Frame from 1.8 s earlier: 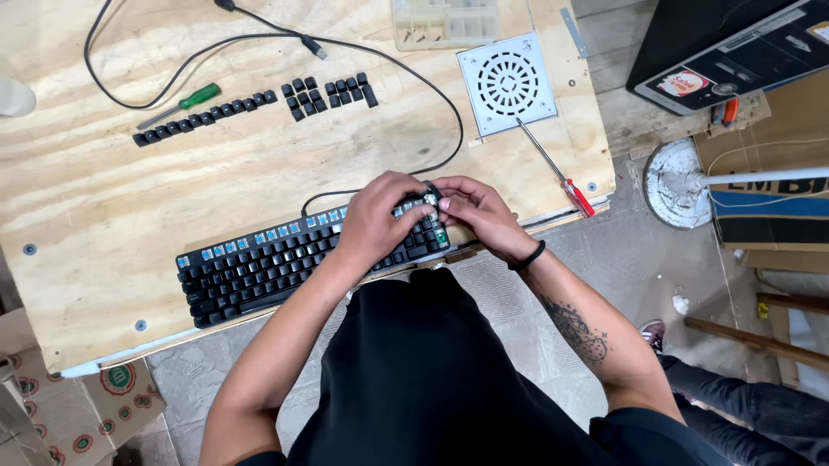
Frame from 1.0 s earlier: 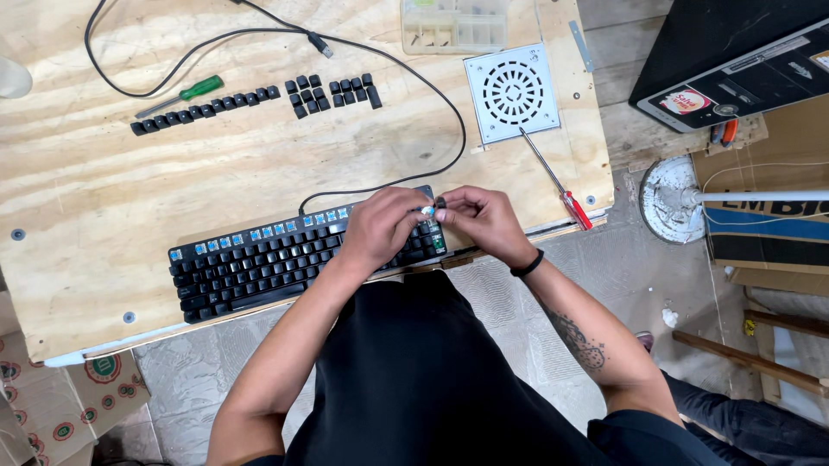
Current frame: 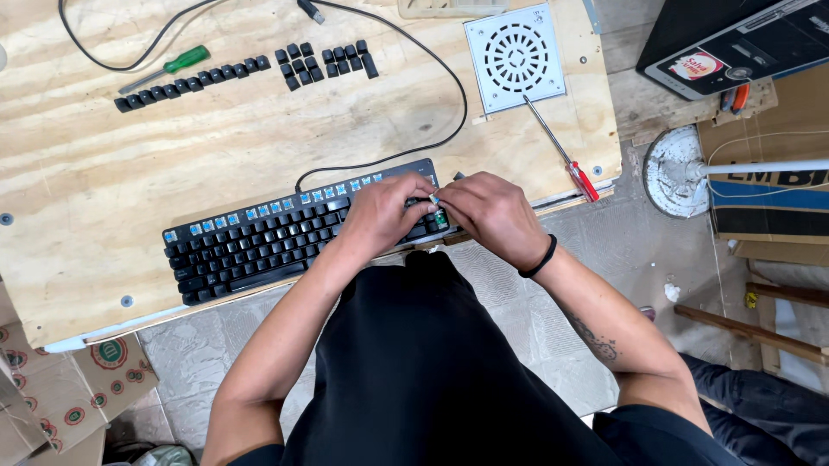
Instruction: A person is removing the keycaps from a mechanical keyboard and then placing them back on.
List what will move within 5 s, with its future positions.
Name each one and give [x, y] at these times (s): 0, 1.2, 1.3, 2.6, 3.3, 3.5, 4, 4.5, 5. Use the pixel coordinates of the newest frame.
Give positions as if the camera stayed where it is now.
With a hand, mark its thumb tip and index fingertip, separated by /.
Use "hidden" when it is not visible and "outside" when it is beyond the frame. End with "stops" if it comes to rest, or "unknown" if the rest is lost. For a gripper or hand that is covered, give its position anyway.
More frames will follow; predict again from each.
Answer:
blue key switch: [434, 199] hidden hidden hidden hidden hidden hidden hidden [439, 219]
left hand: [434, 208]/[432, 191] [387, 199]/[387, 164] [388, 199]/[387, 164] [426, 198]/[429, 178] [434, 187]/[435, 169] [432, 186]/[430, 175] [430, 179]/[439, 161] [387, 174]/[389, 160] [389, 174]/[388, 157]
right hand: [443, 200]/[440, 198] [450, 215]/[453, 210] [451, 214]/[454, 205] [442, 200]/[436, 181] [443, 196]/[447, 173] [440, 198]/[439, 181] [443, 186]/[439, 181] [439, 196]/[438, 197] [441, 196]/[448, 188]

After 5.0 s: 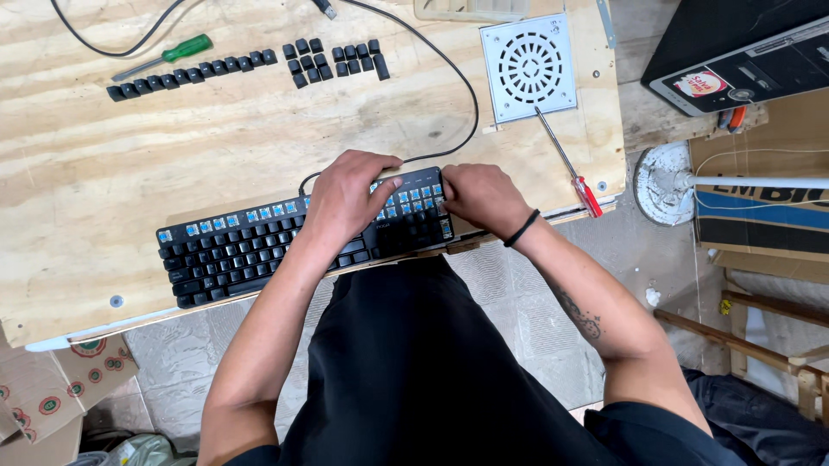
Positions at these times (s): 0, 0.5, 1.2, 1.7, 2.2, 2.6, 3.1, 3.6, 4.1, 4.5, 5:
long black keycap: [469, 189] [469, 189] [470, 190] [469, 185] [402, 111] [386, 96] stops
small black keycap: hidden hidden hidden hidden hidden hidden hidden hidden hidden [413, 219] [421, 148]
left hand: [397, 182]/[396, 164] [399, 181]/[402, 163] [353, 189]/[354, 170] [324, 195]/[323, 177] [321, 197]/[319, 180] [312, 199]/[308, 182] [340, 212]/[341, 197] [403, 229]/[400, 212] [404, 234]/[398, 202] [407, 235]/[398, 204] [374, 230]/[367, 201]
right hand: [446, 204]/[454, 196] [464, 175]/[473, 169] [475, 200]/[475, 192] [472, 198]/[471, 186] [401, 124]/[403, 116] [389, 109]/[391, 108] [427, 124]/[421, 120] [433, 220]/[433, 211] [412, 223]/[417, 217] [414, 228]/[418, 214] [426, 154]/[423, 139]

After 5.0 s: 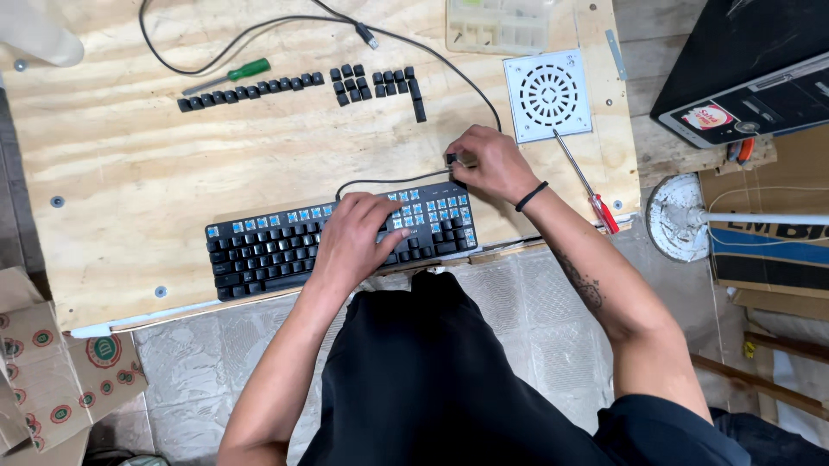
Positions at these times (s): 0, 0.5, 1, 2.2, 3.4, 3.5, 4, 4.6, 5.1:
small black keycap: [451, 159] [415, 149] [382, 98] stops
left hand: [405, 232]/[400, 204] [378, 228]/[371, 204] [390, 187]/[388, 172] [389, 112]/[387, 111] [414, 238]/[413, 199] [414, 237]/[415, 197] [415, 236]/[414, 196] [440, 240]/[420, 192] [439, 240]/[418, 193]
right hand: [454, 167]/[451, 153] [419, 157]/[414, 140] [448, 144]/[443, 134] [477, 155]/[474, 150] [451, 229]/[450, 221] stops

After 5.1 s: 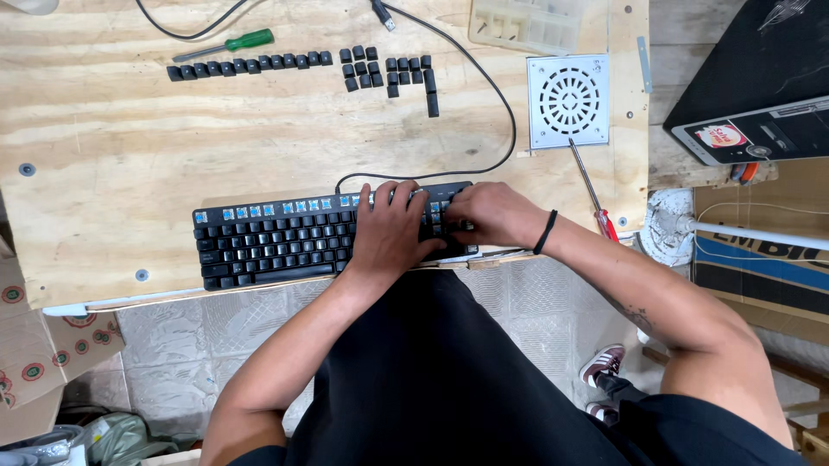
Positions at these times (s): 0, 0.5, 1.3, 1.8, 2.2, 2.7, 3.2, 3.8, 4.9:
small black keycap: hidden [438, 200] [423, 163] [407, 101] [407, 93] stops
left hand: [439, 245]/[422, 195] [444, 203]/[442, 192] [413, 193]/[407, 177] [384, 192]/[376, 179] [398, 199]/[393, 185] [448, 243]/[440, 199] [446, 244]/[440, 197] [446, 245]/[442, 195] [461, 221]/[455, 205]
right hand: [456, 236]/[454, 223] [444, 218]/[440, 177] [426, 171]/[421, 157] [410, 106]/[414, 104] [416, 99]/[420, 101] [464, 224]/[463, 219] [461, 234]/[463, 226] [463, 236]/[464, 226] [459, 221]/[457, 199]

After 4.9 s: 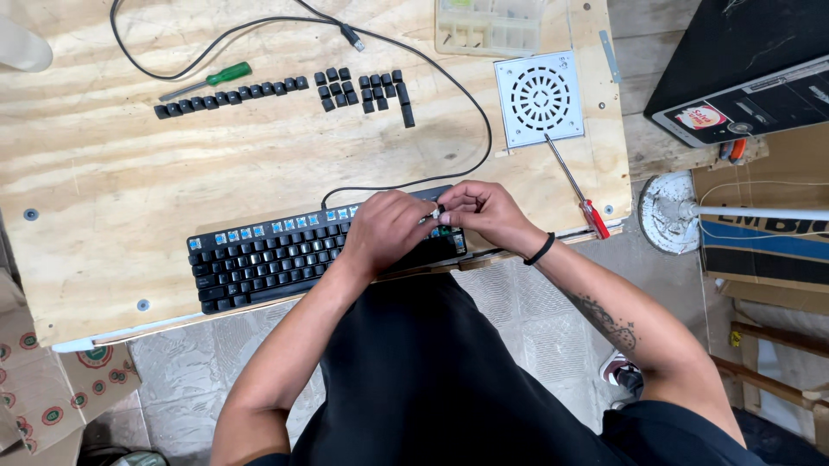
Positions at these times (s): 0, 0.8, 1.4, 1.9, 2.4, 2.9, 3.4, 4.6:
small black keycap: [440, 207] [487, 202] hidden hidden hidden hidden [422, 179] [398, 138]
blue key switch: [435, 214] [450, 211] [445, 215] [444, 220] [444, 225] stops
left hand: [441, 220]/[435, 206] [452, 222]/[448, 205] [446, 220]/[443, 205] [419, 225]/[425, 198] [418, 223]/[420, 194] [430, 210]/[428, 186] [424, 187]/[420, 170] [386, 158]/[391, 149]
right hand: [442, 221]/[437, 201] [475, 209]/[467, 205] [456, 213]/[456, 212] [449, 228]/[458, 229] [449, 228]/[452, 227] [459, 190]/[441, 173] [428, 195]/[424, 159] [405, 146]/[401, 135]

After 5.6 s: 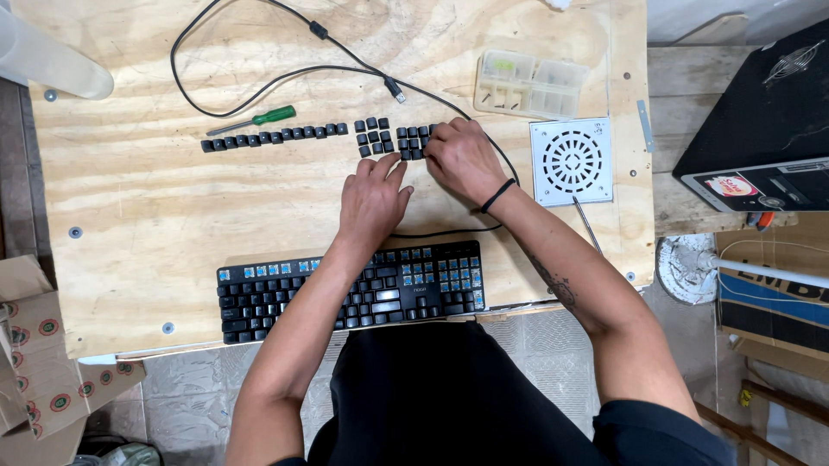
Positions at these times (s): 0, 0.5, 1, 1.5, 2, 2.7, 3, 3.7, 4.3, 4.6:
small black keycap: hidden [444, 294] [449, 293] [447, 286] [452, 287] [459, 287] [479, 277] hidden hidden hidden
left hand: [409, 190]/[403, 166] [423, 246]/[424, 229] [442, 300]/[439, 267] [440, 302]/[437, 274] [446, 298]/[446, 277] [447, 299]/[441, 287] [451, 296]/[451, 279] [432, 291]/[439, 266] [433, 286]/[433, 263] [432, 284]/[432, 261]
right hand: [431, 155]/[433, 156] [462, 198]/[460, 196] [456, 298]/[454, 288] [450, 293]/[451, 285] [458, 295]/[454, 278] [462, 294]/[462, 281] [479, 277]/[468, 277] [457, 296]/[465, 296] [452, 290]/[457, 285] [453, 289]/[456, 285]

